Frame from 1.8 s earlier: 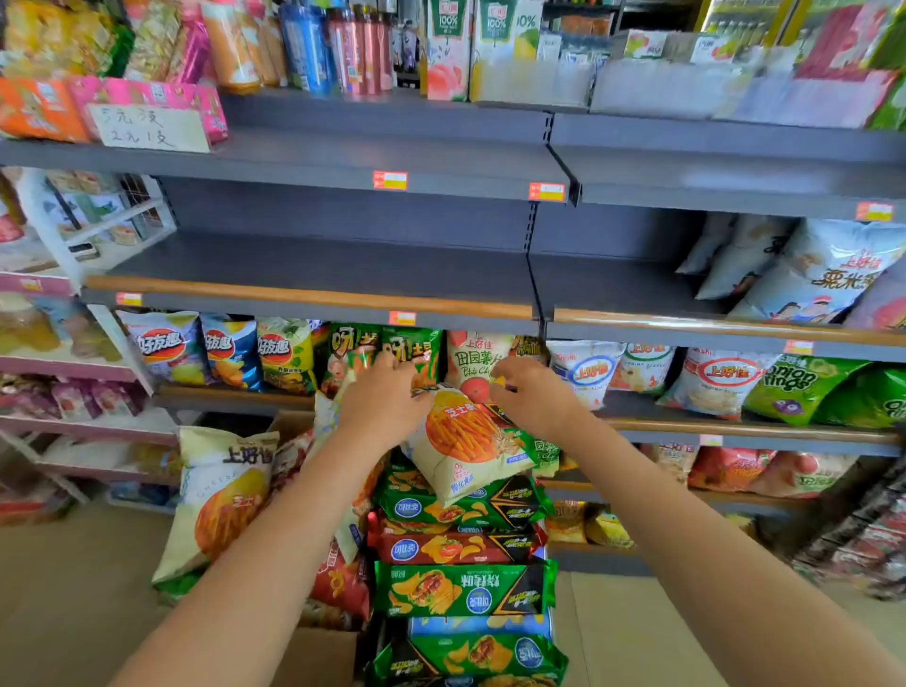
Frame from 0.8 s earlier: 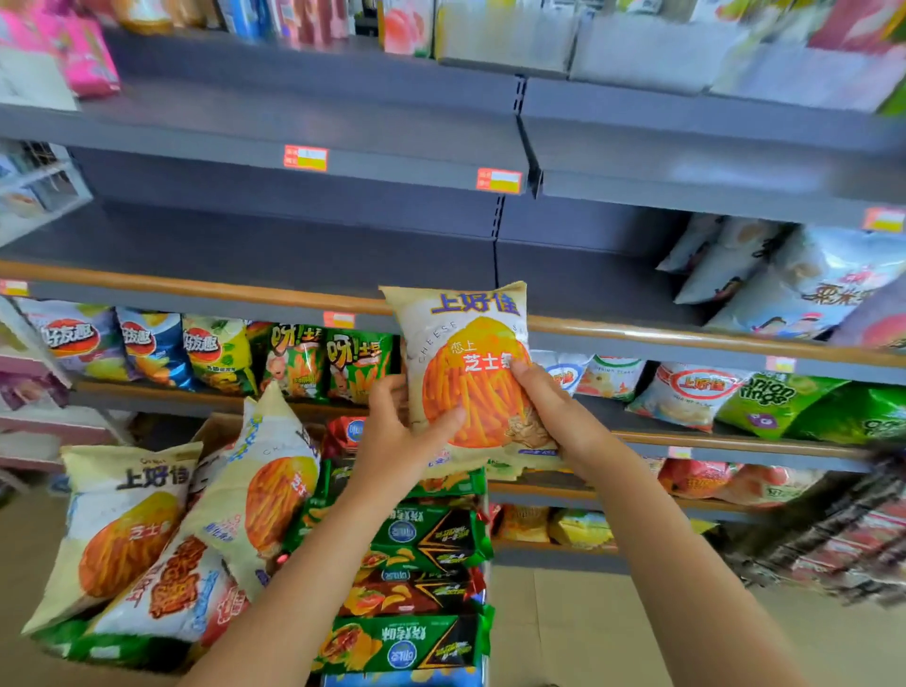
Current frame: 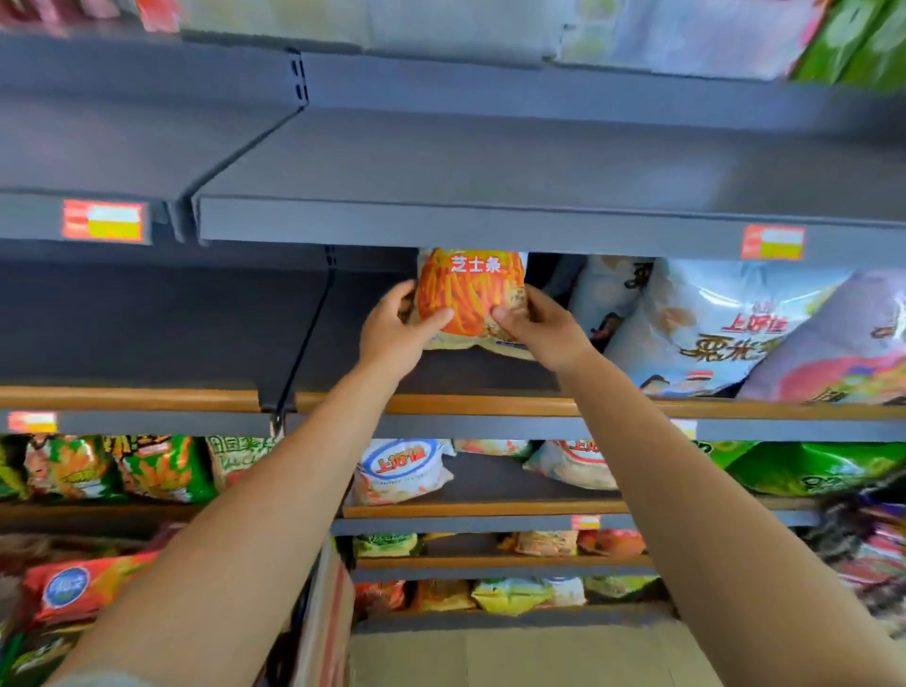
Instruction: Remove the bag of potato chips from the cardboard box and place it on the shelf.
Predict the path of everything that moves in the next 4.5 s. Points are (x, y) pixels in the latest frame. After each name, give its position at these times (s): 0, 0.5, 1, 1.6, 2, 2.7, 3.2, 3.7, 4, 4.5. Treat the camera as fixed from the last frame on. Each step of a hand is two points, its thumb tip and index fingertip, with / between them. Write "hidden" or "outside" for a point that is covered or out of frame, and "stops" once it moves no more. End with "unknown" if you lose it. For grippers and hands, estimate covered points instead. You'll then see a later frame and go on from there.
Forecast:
pale yellow cheese sticks bag: (471, 288) (475, 273) (478, 273) (318, 327) stops
pale yellow cheese sticks bag: outside outside outside outside outside outside outside outside (267, 383) (471, 302)
left hand: (451, 308)/(418, 280) (457, 282)/(430, 263) (443, 282)/(430, 275) outside outside outside outside outside (198, 518)/(176, 420) (449, 363)/(427, 326)
right hand: (492, 312)/(499, 296) (492, 292)/(511, 264) (490, 286)/(513, 283) (176, 650)/(175, 657) outside outside outside outside/(33, 540) (254, 507)/(305, 431) (507, 356)/(509, 305)

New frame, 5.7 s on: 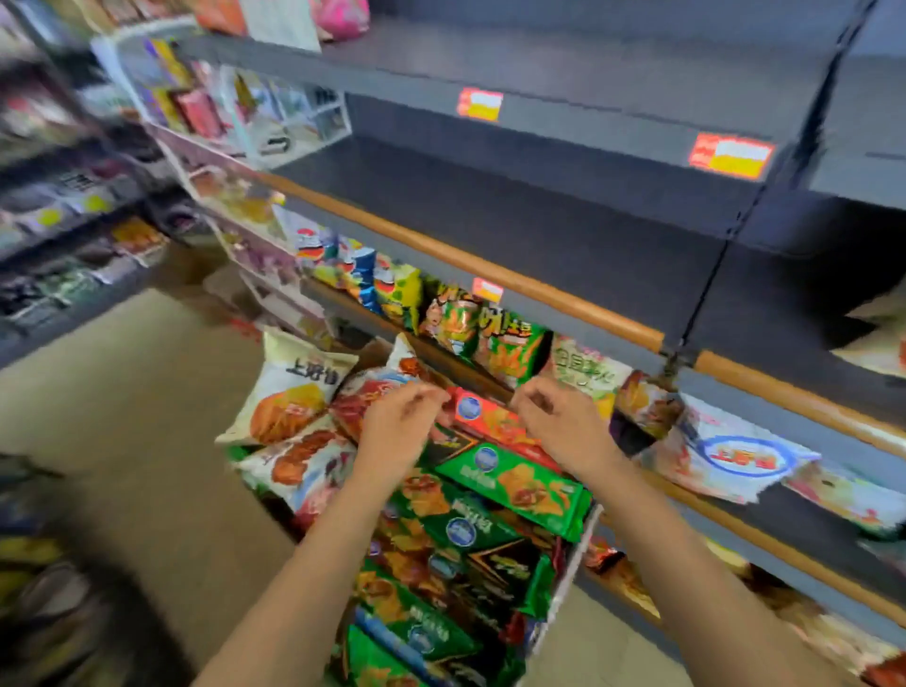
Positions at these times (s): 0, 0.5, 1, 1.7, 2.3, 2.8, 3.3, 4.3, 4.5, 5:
pale yellow cheese sticks bag: (287, 392) (308, 398) (326, 391) (274, 328) (645, 350) outside outside outside stops
left hand: (437, 397)/(450, 406) (226, 445)/(213, 434) (277, 423)/(248, 408) (221, 374)/(202, 356) (597, 413)/(580, 341) outside outside (472, 401)/(485, 412) (358, 404)/(367, 408) (372, 414)/(356, 400)
right hand: (517, 405)/(517, 420) (249, 441)/(269, 408) (262, 484)/(278, 436) (240, 375)/(287, 345) (653, 390)/(674, 372) outside outside (558, 438)/(555, 449) (437, 441)/(439, 440) (358, 421)/(370, 412)

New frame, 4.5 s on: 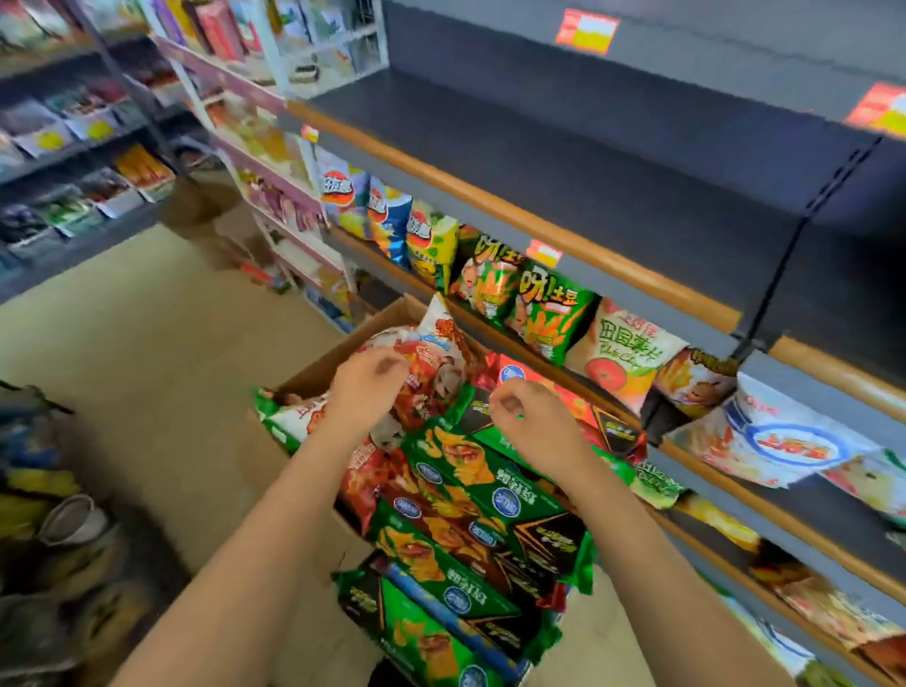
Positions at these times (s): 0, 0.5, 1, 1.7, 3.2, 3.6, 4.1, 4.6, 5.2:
red and white crab snack bag: (425, 368) (422, 356) (409, 315) (682, 290) (904, 213) outside outside hidden hidden
red and white crab snack bag: (347, 460) (347, 460) (347, 460) (347, 460) (347, 460) (347, 460) (347, 460) (347, 460) (335, 441)
left hand: (407, 366)/(415, 370) (410, 375)/(390, 359) (359, 320)/(354, 305) (644, 261)/(619, 246) outside/(893, 173) outside (872, 226)/(864, 227) (404, 346)/(408, 351) (315, 405)/(293, 418)
right hand: (490, 410)/(491, 408) (400, 382)/(410, 373) (432, 335)/(452, 336) (718, 279)/(732, 307) outside outside outside (432, 361)/(429, 371) (340, 415)/(373, 394)

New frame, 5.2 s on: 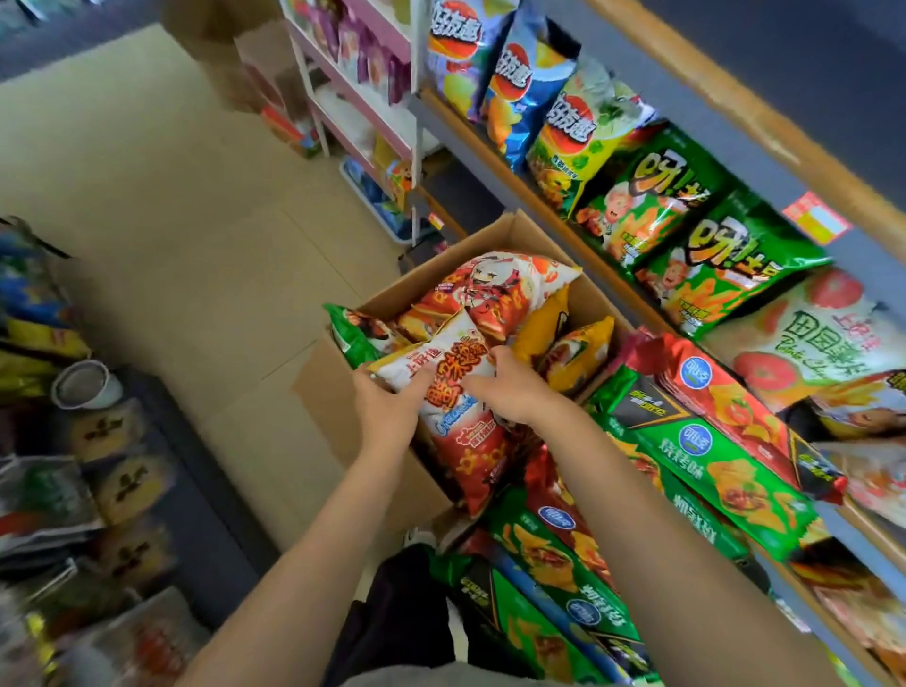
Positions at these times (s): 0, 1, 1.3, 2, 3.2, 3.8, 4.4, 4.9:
red and white crab snack bag: (456, 408) (815, 275) outside outside outside outside hidden hidden
left hand: (435, 359)/(394, 362) (725, 147)/(670, 129) outside outside outside outside (460, 319)/(436, 318) (386, 353)/(349, 339)
right hand: (463, 376)/(492, 349) (745, 304)/(778, 254) outside outside outside outside (585, 342)/(585, 357) (475, 300)/(494, 324)

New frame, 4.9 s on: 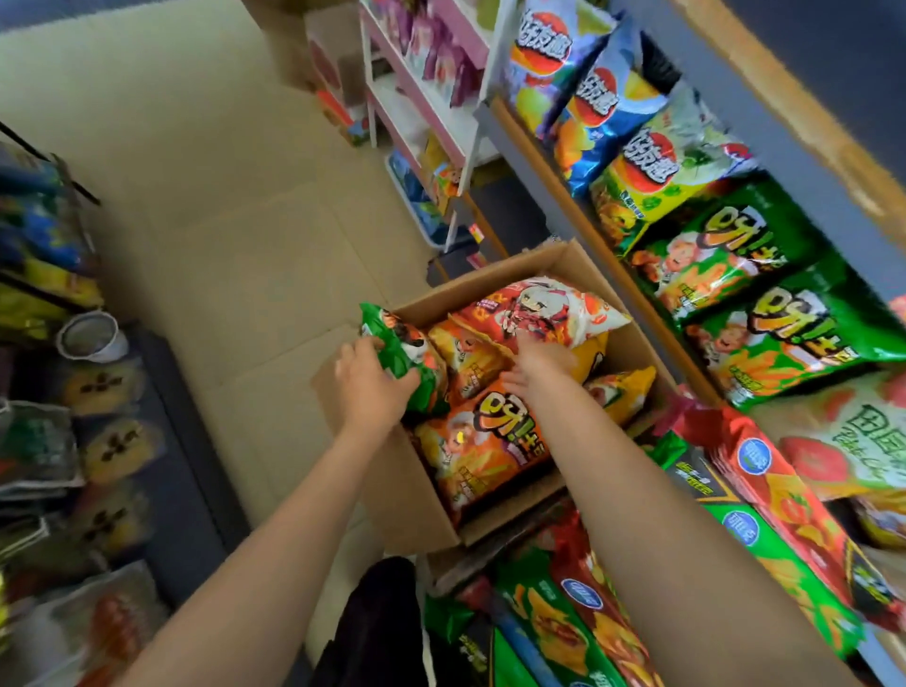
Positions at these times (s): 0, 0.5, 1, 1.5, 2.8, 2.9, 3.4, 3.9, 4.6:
red and white crab snack bag: (538, 314) (531, 322) (648, 314) (896, 516) outside outside outside stops
green potato chip bag: (403, 357) (406, 348) (470, 300) outside outside outside outside outside outside
left hand: (415, 369)/(377, 347) (424, 358)/(415, 379) (451, 307)/(427, 344) (768, 383)/(686, 411) outside outside outside outside outside
right hand: (516, 329)/(530, 356) (511, 342)/(517, 360) (712, 420)/(688, 393) outside/(845, 515) outside outside outside outside outside

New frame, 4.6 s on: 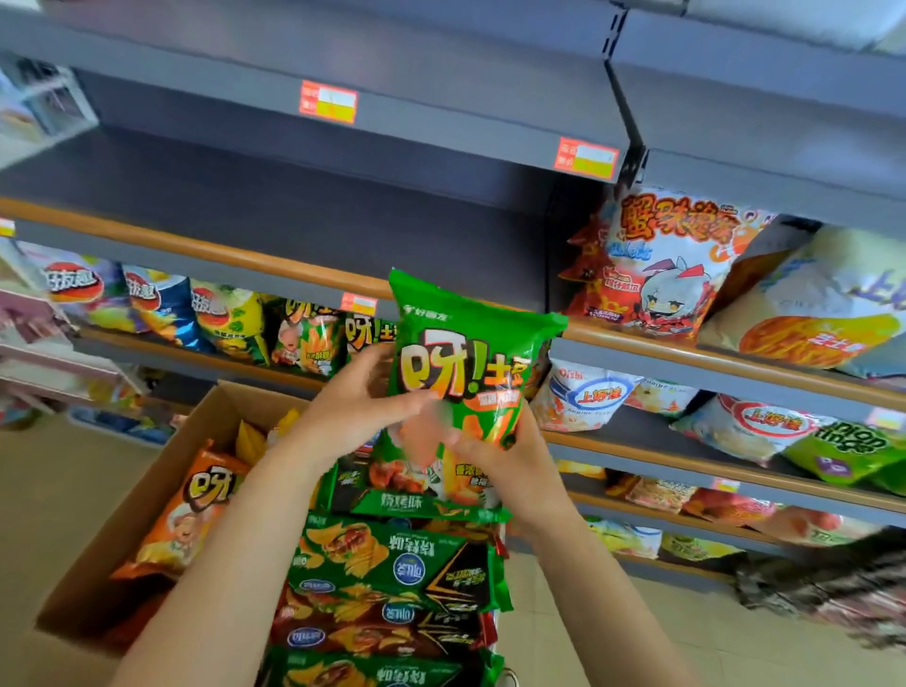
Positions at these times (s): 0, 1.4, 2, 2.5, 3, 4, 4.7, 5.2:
green potato chip bag: (453, 397) (520, 195) (524, 186) stops
orange potato chip bag: hidden hidden hidden (239, 569) (137, 558) (7, 567) (147, 455) (395, 314)
orange potato chip bag: (191, 513) (191, 513) (191, 513) (191, 513) (191, 513) (194, 496) (289, 384) (513, 290)
left hand: (445, 403)/(421, 355) (460, 259)/(453, 264) (348, 327)/(352, 326) (252, 580)/(216, 568) (180, 568)/(134, 554) (72, 553)/(11, 575) (189, 454)/(139, 464) (396, 288)/(365, 282)
right hand: (443, 438)/(465, 395) (529, 197)/(542, 195) (412, 300)/(397, 298) (212, 498)/(236, 502) (235, 449)/(231, 458) (165, 488)/(191, 513) (267, 374)/(288, 349) (503, 299)/(525, 270)

